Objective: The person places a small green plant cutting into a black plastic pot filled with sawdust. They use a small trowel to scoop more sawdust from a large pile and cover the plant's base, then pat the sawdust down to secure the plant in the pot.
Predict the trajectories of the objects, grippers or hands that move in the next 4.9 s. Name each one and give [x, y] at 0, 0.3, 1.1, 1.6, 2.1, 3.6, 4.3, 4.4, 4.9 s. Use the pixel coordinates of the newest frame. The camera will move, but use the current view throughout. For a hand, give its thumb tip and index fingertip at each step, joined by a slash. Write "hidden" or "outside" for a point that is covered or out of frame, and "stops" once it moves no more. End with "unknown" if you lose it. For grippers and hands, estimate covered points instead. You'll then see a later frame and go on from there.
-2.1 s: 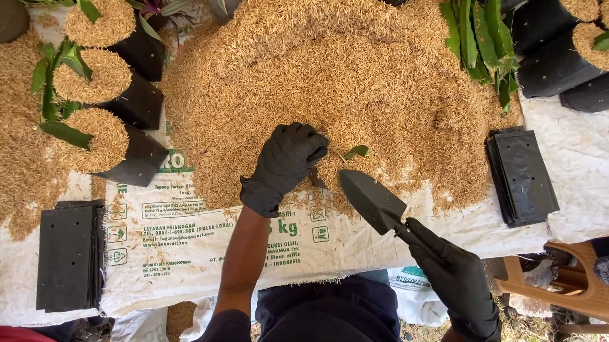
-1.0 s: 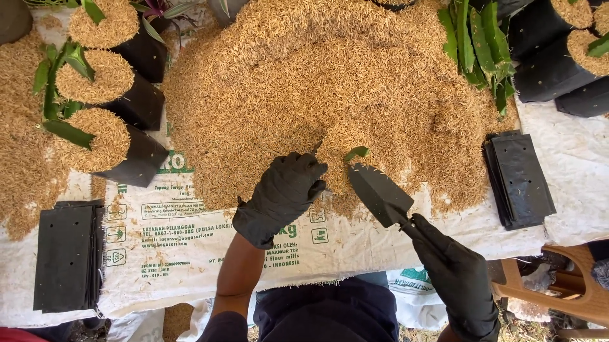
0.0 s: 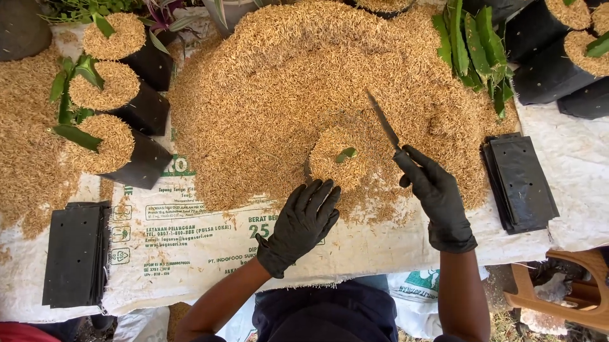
small black trowel: [391, 135] [432, 150] [413, 195] [388, 185] [366, 184] [389, 193] [374, 181] [371, 181] [427, 192]
left hand: [337, 213]/[342, 190] [334, 208]/[335, 186] [322, 192]/[321, 171] [317, 180]/[315, 174] [315, 179]/[310, 177] [320, 184]/[313, 178] [338, 192]/[333, 192] [336, 192]/[334, 191] [350, 200]/[336, 189]
right hand: [407, 164]/[406, 147] [423, 187]/[411, 172] [368, 192]/[379, 174] [350, 184]/[360, 174] [338, 194]/[349, 176] [355, 196]/[360, 186] [342, 181]/[351, 170] [343, 179]/[349, 165] [387, 184]/[394, 173]

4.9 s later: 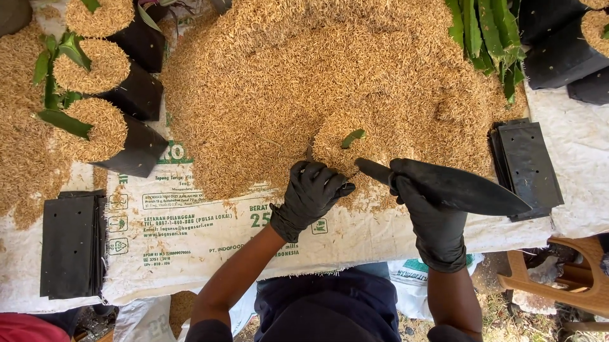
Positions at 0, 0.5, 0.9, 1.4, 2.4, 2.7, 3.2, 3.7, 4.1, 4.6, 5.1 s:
small black trowel: [438, 185] [401, 170] [398, 160] [445, 162] [454, 130] [420, 108] [422, 106] [400, 91] [415, 87] [385, 82] [428, 84]
left hand: [355, 191]/[341, 180] [361, 182]/[353, 176] [354, 178]/[353, 177] [372, 179]/[357, 171] [311, 125]/[318, 104] [340, 121]/[354, 103] [340, 123]/[353, 104] [341, 128]/[350, 107] [338, 126]/[350, 108] [346, 130]/[349, 101] [336, 131]/[346, 104]
right hand: [396, 176]/[403, 165] [369, 171]/[377, 159] [370, 167]/[379, 160] [409, 160]/[414, 153] [415, 124]/[418, 117] [389, 105]/[394, 100] [389, 112]/[391, 108] [369, 96]/[374, 91] [381, 94]/[384, 90] [354, 83]/[360, 82] [387, 92]/[391, 87]

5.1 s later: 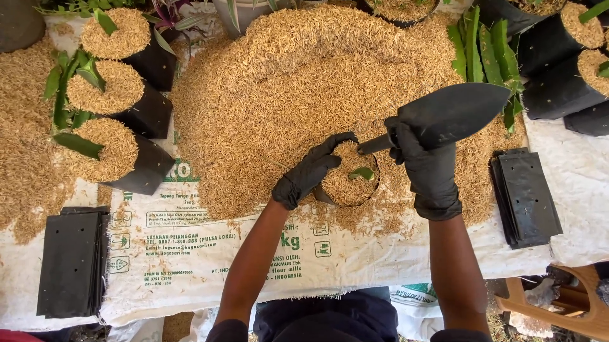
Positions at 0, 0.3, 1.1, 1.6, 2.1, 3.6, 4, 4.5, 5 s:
small black trowel: [435, 118] [418, 122] [481, 200] [387, 214] [369, 201] [366, 196] [383, 207] [421, 217] [445, 186]
left hand: [343, 159]/[354, 132] [346, 157]/[353, 129] [328, 166]/[334, 146] [327, 199]/[322, 192] [329, 193]/[319, 189] [334, 185]/[330, 175] [324, 190]/[325, 183] [339, 212]/[339, 188] [349, 214]/[350, 184]
right hand: [395, 123]/[398, 118] [391, 121]/[393, 118] [444, 185]/[450, 175] [355, 199]/[367, 192] [353, 192]/[363, 192] [329, 191]/[343, 178] [355, 199]/[365, 193] [391, 201]/[392, 197] [416, 179]/[417, 173]

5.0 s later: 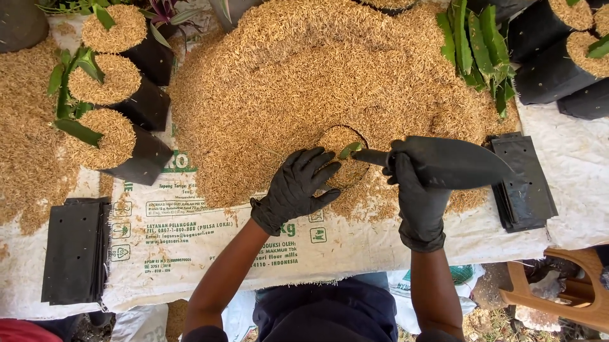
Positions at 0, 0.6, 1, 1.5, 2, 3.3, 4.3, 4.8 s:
small black trowel: [433, 161] [429, 137] [468, 154] [432, 177] [413, 183] [391, 128] [380, 145] [416, 157]
left hand: [341, 195]/[341, 164] [342, 190]/[342, 156] [346, 190]/[344, 139] [334, 200]/[331, 155] [319, 202]/[300, 166] [326, 210]/[322, 191] stops
right hand: [404, 157]/[406, 151] [398, 136]/[404, 126] [445, 151]/[440, 136] [417, 208]/[417, 200] [418, 198]/[424, 194] [408, 168]/[416, 145] [381, 153]/[388, 150] [431, 177]/[441, 168]

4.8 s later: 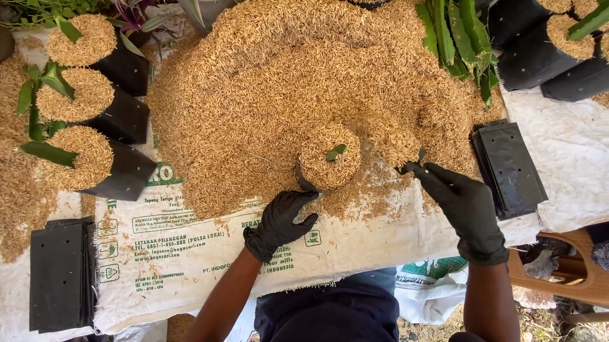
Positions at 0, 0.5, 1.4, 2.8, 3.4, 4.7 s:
small black trowel: [403, 154] [373, 203] [359, 200] [370, 207] [379, 209] [368, 138]
left hand: [320, 215]/[314, 195] [287, 203]/[285, 188] [290, 204]/[281, 184] [303, 204]/[292, 179] [305, 205]/[293, 179] [312, 204]/[299, 172]
right hand: [419, 174]/[429, 164] [411, 232]/[406, 207] [394, 228]/[390, 200] [399, 240]/[400, 210] [404, 244]/[408, 214] [396, 160]/[398, 140]

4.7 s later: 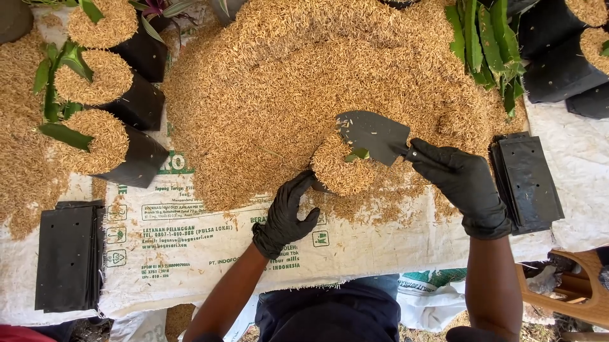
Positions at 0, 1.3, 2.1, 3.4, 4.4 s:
small black trowel: [388, 143] [390, 156] [386, 213] [328, 179] [395, 212]
left hand: [325, 205]/[313, 171] [314, 218]/[317, 183] [317, 206]/[310, 180] [318, 206]/[308, 178] [317, 204]/[316, 179]
right hand: [415, 167]/[419, 146] [409, 183]/[418, 165] [410, 251]/[416, 225] [338, 227]/[347, 199] [422, 254]/[425, 226]

